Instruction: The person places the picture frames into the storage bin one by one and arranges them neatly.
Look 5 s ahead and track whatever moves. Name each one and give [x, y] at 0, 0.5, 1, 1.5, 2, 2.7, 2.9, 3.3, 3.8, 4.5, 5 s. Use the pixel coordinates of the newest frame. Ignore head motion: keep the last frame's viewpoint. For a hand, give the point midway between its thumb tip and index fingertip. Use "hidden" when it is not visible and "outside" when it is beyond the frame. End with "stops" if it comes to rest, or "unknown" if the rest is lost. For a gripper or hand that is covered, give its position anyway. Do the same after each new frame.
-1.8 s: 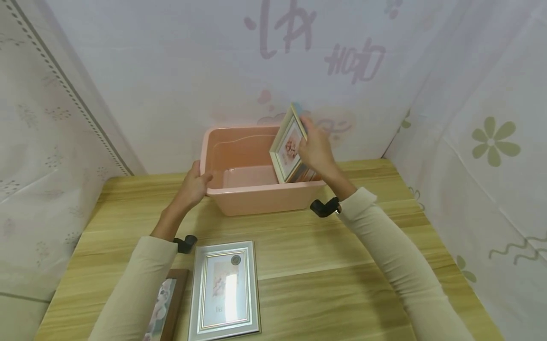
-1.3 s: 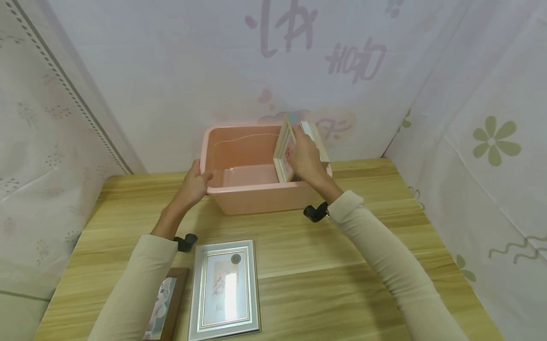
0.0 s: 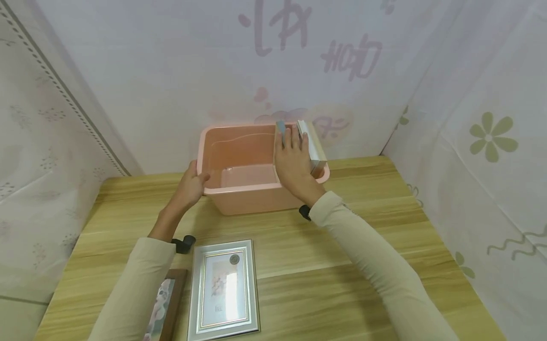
cream picture frame with blue edge: [279, 147] [285, 148] [286, 149] [291, 152] stops
right hand: [273, 145] [283, 145] [284, 144] [266, 157] [240, 199] [228, 241] [226, 243] [223, 252] stops

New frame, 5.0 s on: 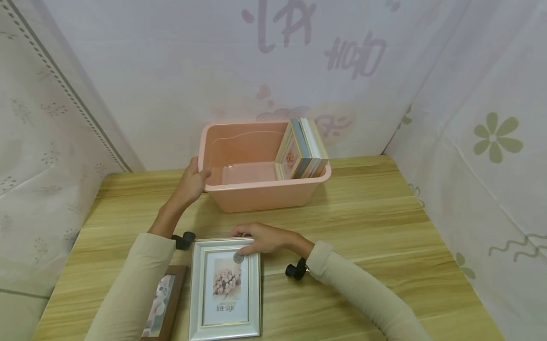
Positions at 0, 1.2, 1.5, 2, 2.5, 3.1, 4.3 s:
silver-white picture frame with gold trim: [226, 287] [251, 253] [257, 237] [265, 203] [271, 168] [278, 126] [286, 119]
right hand: [225, 248] [252, 216] [261, 199] [274, 166] [286, 132] [301, 95] [304, 95]

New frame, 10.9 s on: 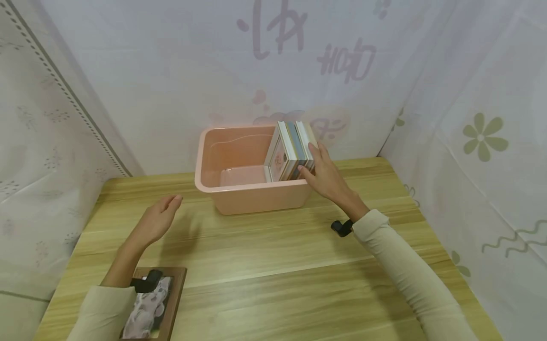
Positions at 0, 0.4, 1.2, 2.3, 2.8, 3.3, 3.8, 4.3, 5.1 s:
brown wooden picture frame with cat photo: [150, 306] [150, 306] [150, 306] [154, 304] [158, 286] [159, 253] [151, 210] [161, 180] [172, 133]
left hand: [171, 195] [167, 228] [167, 258] [170, 273] [171, 257] [167, 230] [156, 190] [160, 164] [169, 116]

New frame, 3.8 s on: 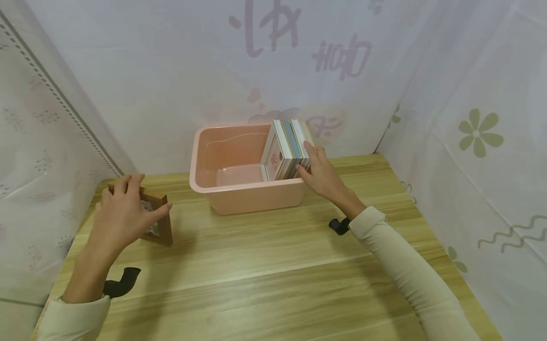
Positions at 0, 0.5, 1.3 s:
brown wooden picture frame with cat photo: [143, 213] [152, 182] [161, 134]
left hand: [149, 191] [153, 165] [160, 116]

